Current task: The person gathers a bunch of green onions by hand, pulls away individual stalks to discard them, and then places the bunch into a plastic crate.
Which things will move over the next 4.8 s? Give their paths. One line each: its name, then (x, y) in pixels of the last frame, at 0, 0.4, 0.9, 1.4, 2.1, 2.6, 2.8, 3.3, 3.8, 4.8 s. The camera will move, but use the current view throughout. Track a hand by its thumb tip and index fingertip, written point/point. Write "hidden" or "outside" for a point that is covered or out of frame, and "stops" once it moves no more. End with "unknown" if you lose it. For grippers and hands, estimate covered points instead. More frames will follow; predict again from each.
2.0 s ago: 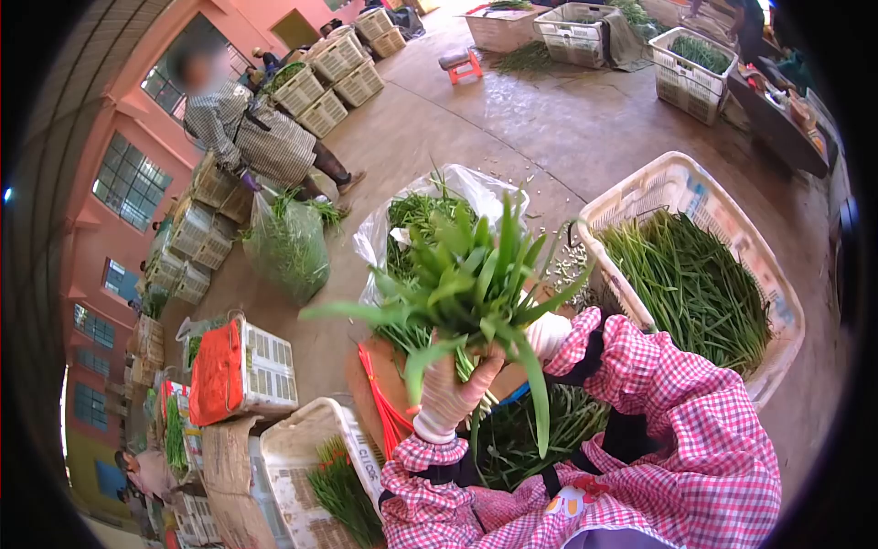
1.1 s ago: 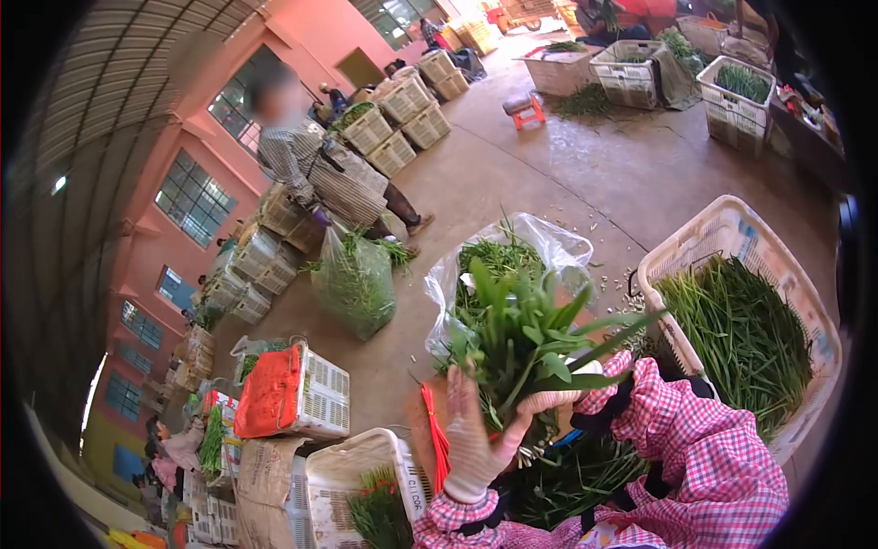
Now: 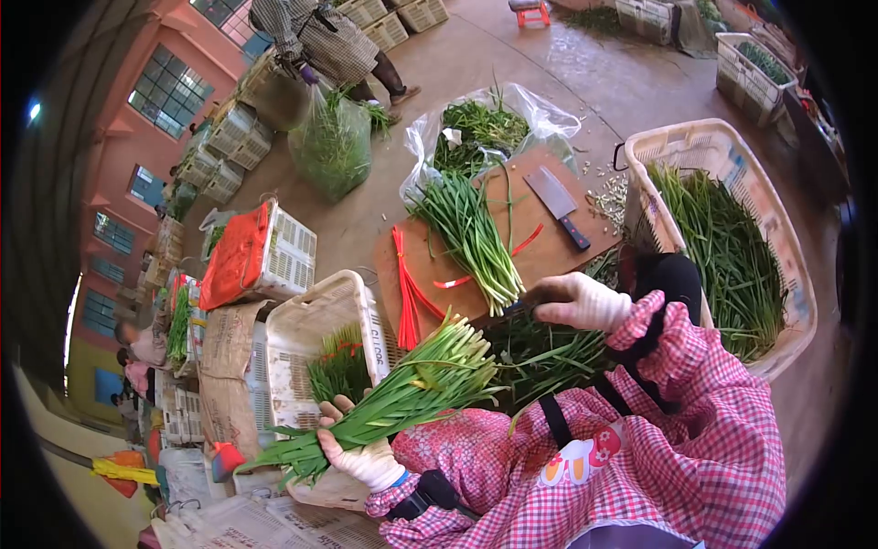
bunch of green onions: (395, 398) (398, 398) (416, 384) (399, 371) (406, 361) (372, 352) (366, 359) (359, 362) (369, 352) (369, 331)
single green onion stalk: hidden hidden hidden hidden (448, 359) (516, 370) (502, 372) hidden hidden hidden
left hand: (322, 431)/(327, 422) (339, 424)/(350, 413) (355, 379)/(360, 371) (323, 427)/(332, 421) (320, 423)/(330, 416) (300, 409)/(300, 397) (286, 416)/(288, 404) (266, 415)/(270, 403) (261, 406)/(265, 394) (256, 397)/(261, 376)
right hand: (536, 317)/(522, 301) (467, 387)/(465, 352) (489, 356)/(485, 342) (631, 229)/(623, 226) (466, 354)/(460, 352) (581, 396)/(577, 395) (591, 372)/(576, 341) (512, 374)/(511, 369) (501, 391)/(500, 382) (460, 355)/(445, 355)

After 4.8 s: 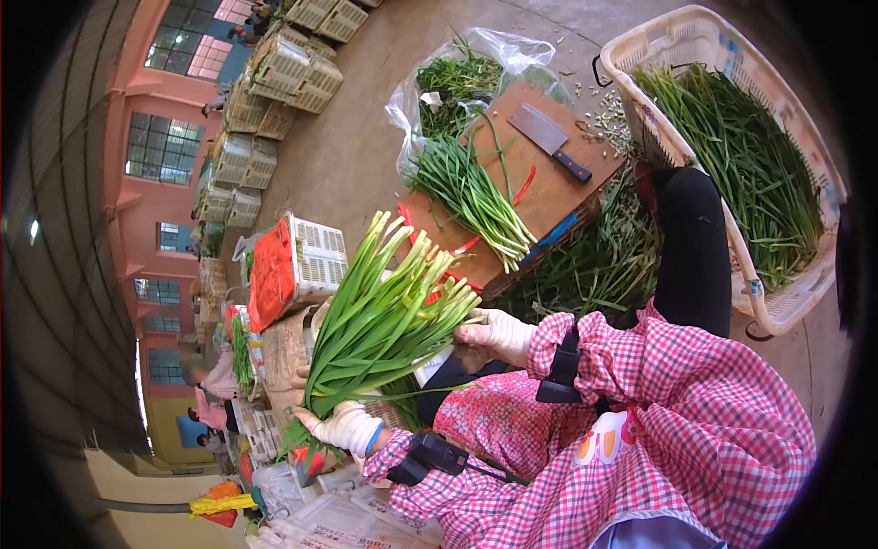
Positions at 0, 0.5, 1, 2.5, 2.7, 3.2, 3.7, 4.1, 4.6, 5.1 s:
bunch of green onions: (377, 323) (388, 323) (398, 341) (399, 351) (407, 351) (414, 343) (407, 327) (395, 336) (406, 339) (410, 345)
yellowish green onion stalk: hidden hidden hidden hidden (441, 370) (447, 391) (466, 366) hidden hidden hidden
left hand: (288, 408)/(292, 388) (296, 392)/(301, 385) (305, 387)/(310, 379) (331, 422)/(330, 411) (340, 416)/(338, 407) (349, 407)/(349, 382) (336, 399)/(333, 382) (331, 411)/(328, 377) (333, 395)/(330, 378) (333, 395)/(331, 379)
right hand: (458, 330)/(449, 331) (477, 309)/(481, 318) (511, 310)/(517, 316) (470, 350)/(459, 336) (467, 351)/(463, 347) (505, 394)/(502, 388) (531, 348)/(533, 351) (588, 308)/(583, 295) (475, 334)/(456, 321) (556, 377)/(544, 365)

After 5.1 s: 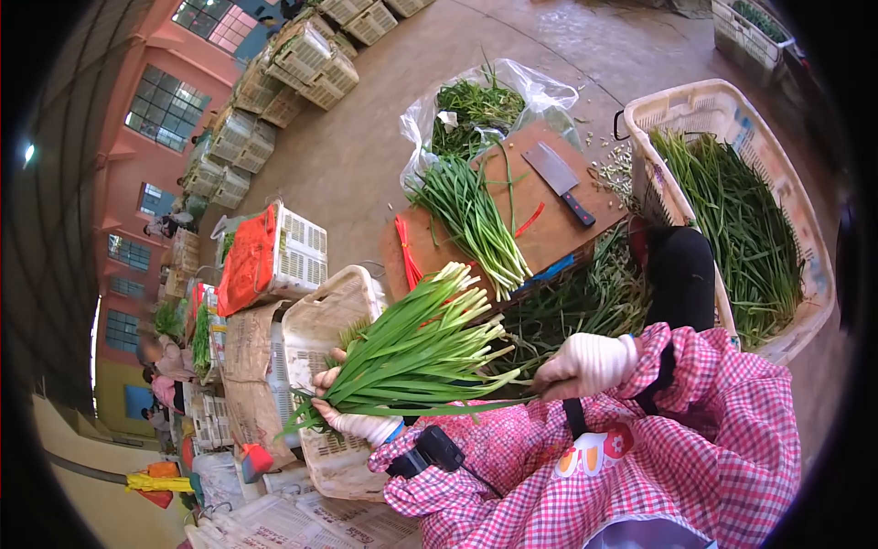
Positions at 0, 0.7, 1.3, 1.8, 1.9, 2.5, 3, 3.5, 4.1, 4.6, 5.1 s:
bunch of green onions: (403, 357) (410, 351) (413, 361) (423, 357) (420, 355) (362, 379) (376, 376) (380, 372) (381, 370) (390, 365) (383, 369)
left hand: (314, 396)/(315, 379) (303, 400)/(308, 389) (312, 391)/(320, 387) (317, 374)/(337, 366) (316, 379)/(331, 372) (289, 428)/(286, 417) (282, 421)/(289, 419) (284, 415)/(291, 416) (282, 412)/(287, 408) (288, 405)/(293, 402) (286, 416)/(290, 405)
right hand: (553, 404)/(540, 391) (504, 345)/(487, 332) (495, 356)/(490, 349) (529, 366)/(513, 359) (546, 362)/(529, 356) (602, 337)/(592, 322) (490, 384)/(470, 363) (481, 384)/(479, 377) (539, 361)/(521, 353) (496, 392)/(497, 398) (542, 350)/(528, 318)

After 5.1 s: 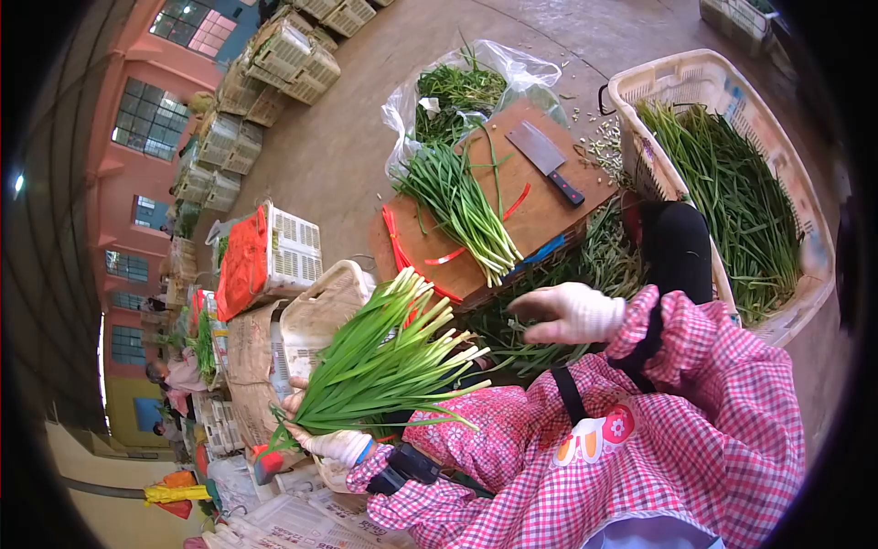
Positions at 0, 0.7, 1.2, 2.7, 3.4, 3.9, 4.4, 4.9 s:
bunch of green onions: (373, 365) (388, 365) (388, 356) (400, 357) (372, 373) (367, 382) (377, 375) (367, 377)
left hand: (282, 418)/(285, 407) (287, 412)/(293, 410) (280, 396)/(288, 396) (293, 392)/(295, 382) (276, 414)/(281, 411) (268, 421)/(278, 421) (273, 418)/(281, 416) (280, 415)/(283, 406)
right hand: (532, 338)/(516, 305) (515, 321)/(501, 311) (497, 347)/(476, 344) (471, 314)/(457, 309) (544, 314)/(529, 284) (562, 307)/(553, 300) (499, 333)/(481, 301) (622, 332)/(617, 325)

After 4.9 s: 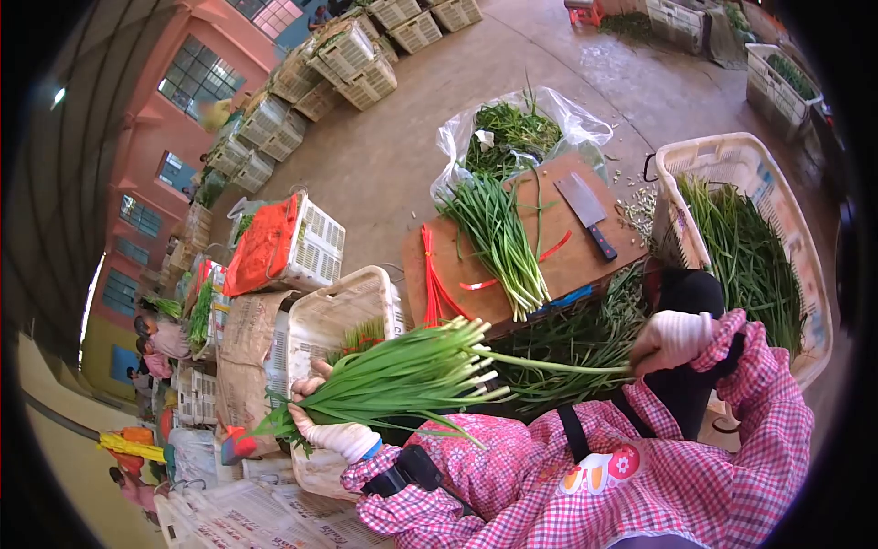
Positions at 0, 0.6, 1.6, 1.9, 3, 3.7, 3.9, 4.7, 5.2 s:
bunch of green onions: (391, 380) (410, 378) (416, 379) (409, 379) (410, 397) (435, 425) (435, 422) (456, 449) (410, 426)
left hand: (291, 399)/(296, 392) (295, 402)/(298, 391) (300, 395)/(313, 388) (297, 400)/(308, 394) (293, 417)/(299, 414) (319, 441)/(323, 438) (324, 443)/(329, 442) (307, 471)/(319, 474) (278, 440)/(292, 439)
right hand: (641, 375)/(637, 369) (526, 363)/(512, 347) (568, 402)/(562, 399) (578, 369)/(567, 350) (643, 359)/(642, 364) (527, 381)/(518, 380) (549, 370)/(541, 373) (525, 379)/(488, 327) (554, 364)/(556, 356)

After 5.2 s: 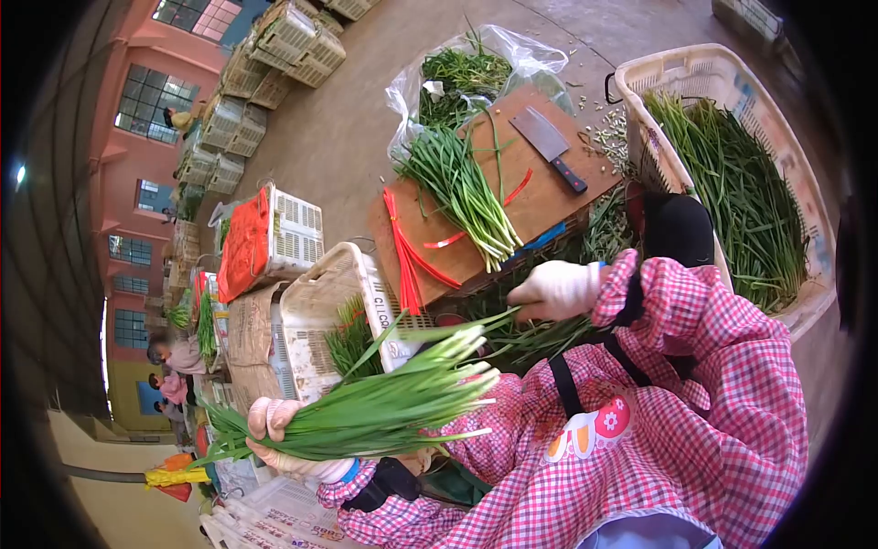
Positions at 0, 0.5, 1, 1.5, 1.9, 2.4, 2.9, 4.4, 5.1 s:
bunch of green onions: (370, 409) (365, 402) (381, 403) (373, 398) (375, 398) (382, 399) (365, 420) (345, 412) (386, 421)
left hand: (251, 442)/(266, 438) (255, 433)/(261, 427) (260, 433)/(269, 426) (268, 417)/(275, 408) (273, 406)/(286, 402) (271, 431)/(282, 426) (262, 458)/(275, 455) (251, 448)/(255, 446) (249, 451)/(260, 447)
right hand: (521, 320)/(524, 310) (486, 350)/(479, 332) (459, 356)/(459, 329) (462, 346)/(455, 333) (467, 338)/(460, 325) (490, 298)/(483, 302) (604, 284)/(600, 271) (497, 348)/(477, 330) (465, 346)/(437, 313)

